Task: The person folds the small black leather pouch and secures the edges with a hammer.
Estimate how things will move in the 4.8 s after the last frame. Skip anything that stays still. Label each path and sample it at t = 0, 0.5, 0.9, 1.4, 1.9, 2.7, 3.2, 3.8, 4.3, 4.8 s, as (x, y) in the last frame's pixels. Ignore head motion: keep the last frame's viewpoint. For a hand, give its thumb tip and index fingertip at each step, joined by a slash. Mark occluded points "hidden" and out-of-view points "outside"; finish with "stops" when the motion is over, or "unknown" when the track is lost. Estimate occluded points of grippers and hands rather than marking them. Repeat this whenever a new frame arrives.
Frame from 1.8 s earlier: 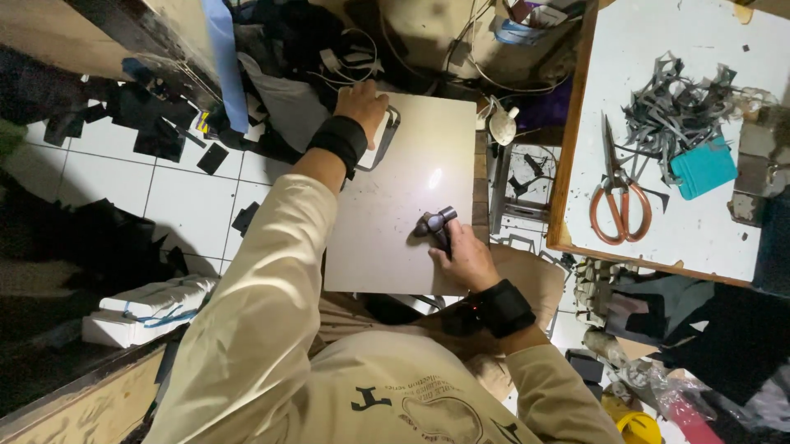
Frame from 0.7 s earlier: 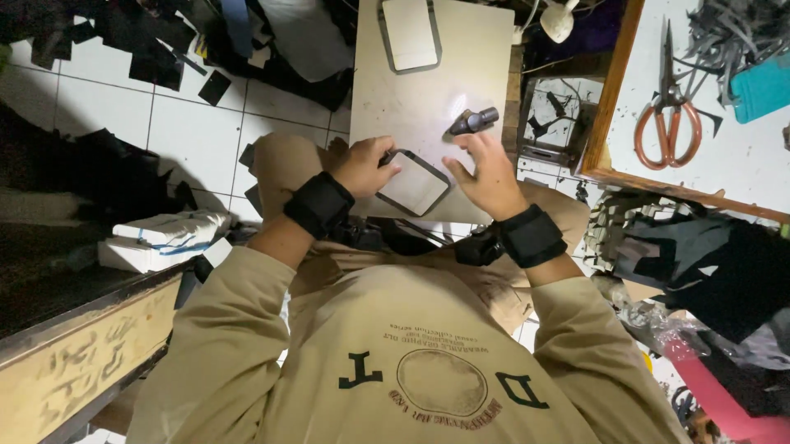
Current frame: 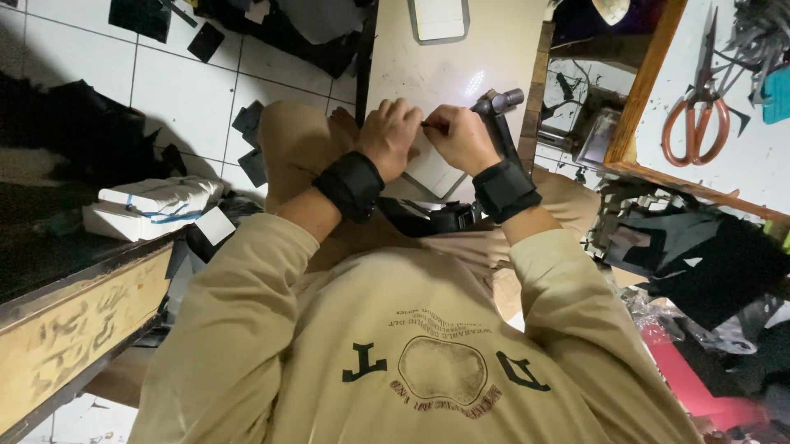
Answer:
left hand: (415, 147)/(415, 120) (418, 164)/(412, 156) (417, 163)/(418, 134) (416, 162)/(416, 135) (414, 164)/(415, 133) (414, 152)/(429, 139) (423, 130)/(426, 128) (421, 150)/(417, 123) (417, 159)/(425, 126) (415, 161)/(422, 125)
right hand: (428, 130)/(431, 125) (431, 132)/(427, 126) (433, 150)/(426, 145) (439, 153)/(428, 140) (450, 156)/(437, 146) (456, 166)/(444, 152) (453, 165)/(458, 139) (436, 124)/(440, 117) (440, 134)/(434, 128) (446, 140)/(439, 132)

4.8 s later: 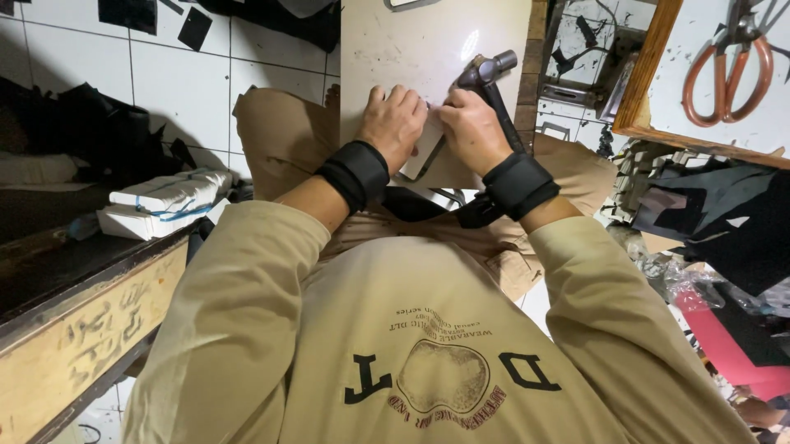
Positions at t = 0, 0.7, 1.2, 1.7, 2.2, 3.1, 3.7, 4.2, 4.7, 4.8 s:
black leather pouch with white backing: (425, 144) (425, 138) (422, 147) (433, 144) (437, 132) (430, 143) stops
left hand: (413, 147)/(417, 107) (413, 142)/(420, 104) (408, 147)/(430, 105) (417, 122)/(405, 115) (424, 138)/(417, 121) (411, 121)/(409, 102) (416, 133)/(421, 115) (420, 132)/(426, 115) (416, 121)/(429, 112) (415, 118)/(433, 104)
right hand: (444, 122)/(436, 115) (453, 133)/(435, 116) (447, 143)/(441, 117) (443, 123)/(444, 124) (438, 102)/(433, 92) (447, 128)/(433, 118) (449, 129)/(444, 124) (451, 139)/(446, 135) (455, 131)/(439, 119) (453, 135)/(450, 113)

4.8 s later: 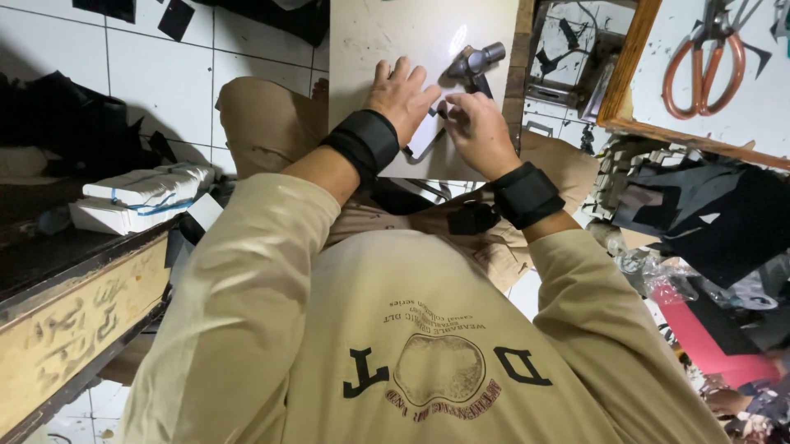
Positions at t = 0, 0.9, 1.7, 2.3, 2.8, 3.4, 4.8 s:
black leather pouch with white backing: (422, 127) (423, 124) (419, 128) (420, 124) (419, 121) (417, 123) (463, 56)
left hand: (410, 108)/(428, 93) (410, 127)/(418, 116) (407, 121)/(413, 117) (403, 144)/(419, 106) (403, 127)/(420, 102) (406, 120)/(416, 101) (426, 59)/(422, 21)
right hand: (448, 124)/(446, 102) (446, 120)/(440, 112) (446, 134)/(438, 126) (445, 119)/(447, 113) (436, 124)/(441, 114) (419, 142)/(424, 138) (493, 63)/(510, 39)

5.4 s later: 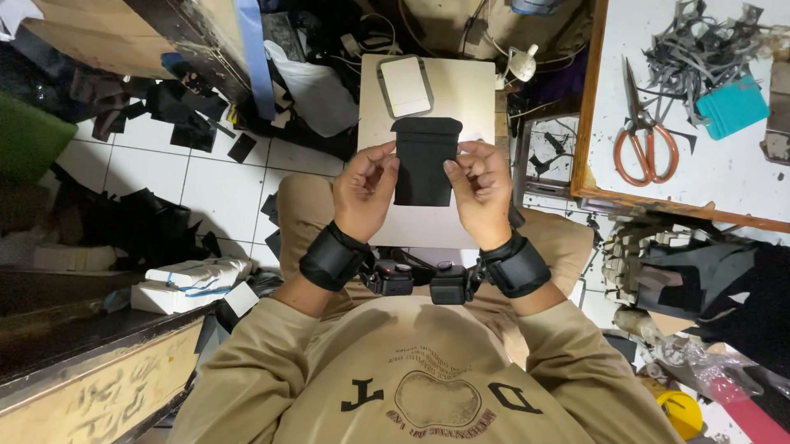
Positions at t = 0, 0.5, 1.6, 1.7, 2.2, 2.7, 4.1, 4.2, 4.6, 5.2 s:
black leather pouch with white backing: (425, 160) (416, 165) (407, 213) (407, 213) (404, 216) (401, 215) (384, 195) stops
left hand: (395, 165)/(394, 145) (398, 175)/(397, 156) (397, 215)/(397, 209) (396, 211)/(398, 205) (394, 208)/(399, 197) (396, 206)/(397, 199) (387, 211)/(390, 205) stops
right hand: (449, 165)/(462, 147) (451, 161)/(440, 154) (416, 190)/(411, 185) (418, 194)/(408, 185) (416, 206)/(408, 196) (420, 210)/(410, 201) (410, 216)/(409, 214) (411, 216)/(410, 215) (404, 211)/(410, 209) (408, 214)/(405, 211)

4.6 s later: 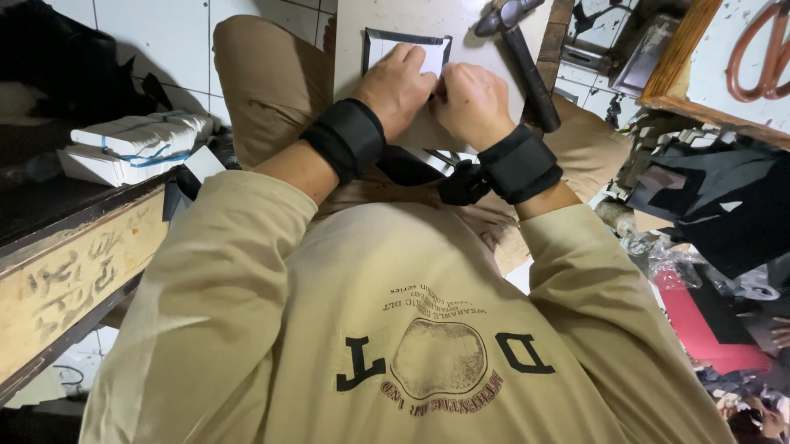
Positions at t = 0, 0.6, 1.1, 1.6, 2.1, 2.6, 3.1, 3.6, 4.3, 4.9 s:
black leather pouch with white backing: (410, 59) (409, 63) (408, 63) (406, 62) (407, 53) (405, 54) (406, 53) (403, 52) (413, 44) (417, 52)
left hand: (420, 89)/(421, 87) (416, 93)/(421, 81) (414, 95)/(436, 97) (415, 94)/(435, 95) (419, 84)/(425, 78) (414, 80)/(419, 77) (414, 80)/(417, 75) (411, 79)/(414, 76) (414, 76)/(413, 75) (411, 70)/(417, 69)
right hand: (438, 94)/(446, 93) (446, 101)/(444, 97) (450, 106)/(446, 99) (450, 104)/(448, 100) (432, 108)/(433, 102) (431, 107)/(429, 103) (433, 102)/(430, 100) (430, 105)/(425, 102) stops

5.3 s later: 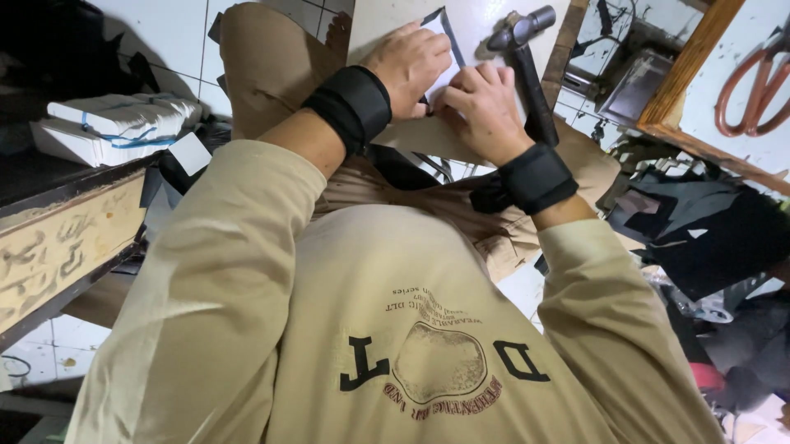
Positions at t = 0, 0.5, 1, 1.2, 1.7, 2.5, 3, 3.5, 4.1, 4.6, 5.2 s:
black leather pouch with white backing: (439, 59) (445, 63) (439, 60) (439, 61) (439, 60) (435, 56) (439, 58) (522, 66) (534, 80) (516, 91) (448, 55)
ball-peen hammer: (527, 65) (527, 65) (509, 80) (456, 135) (452, 128) (509, 89) (538, 77) (618, 86) stops
left hand: (424, 104)/(439, 64) (424, 101)/(440, 58) (416, 79)/(433, 59) (417, 62)/(433, 60) (422, 59)/(432, 62) (420, 85)/(421, 88) (427, 85)/(412, 91) (485, 54)/(505, 21) (500, 64)/outside (487, 67)/(507, 11) (431, 84)/(443, 79)
right hand: (447, 114)/(444, 112) (455, 92)/(469, 54) (503, 91)/(514, 83) (448, 139)/(468, 130) (452, 129)/(468, 124) (495, 95)/(507, 87) (521, 90)/(538, 66) (524, 84)/(515, 73) (551, 83)/(532, 59) (533, 91)/(516, 65) (464, 119)/(471, 90)

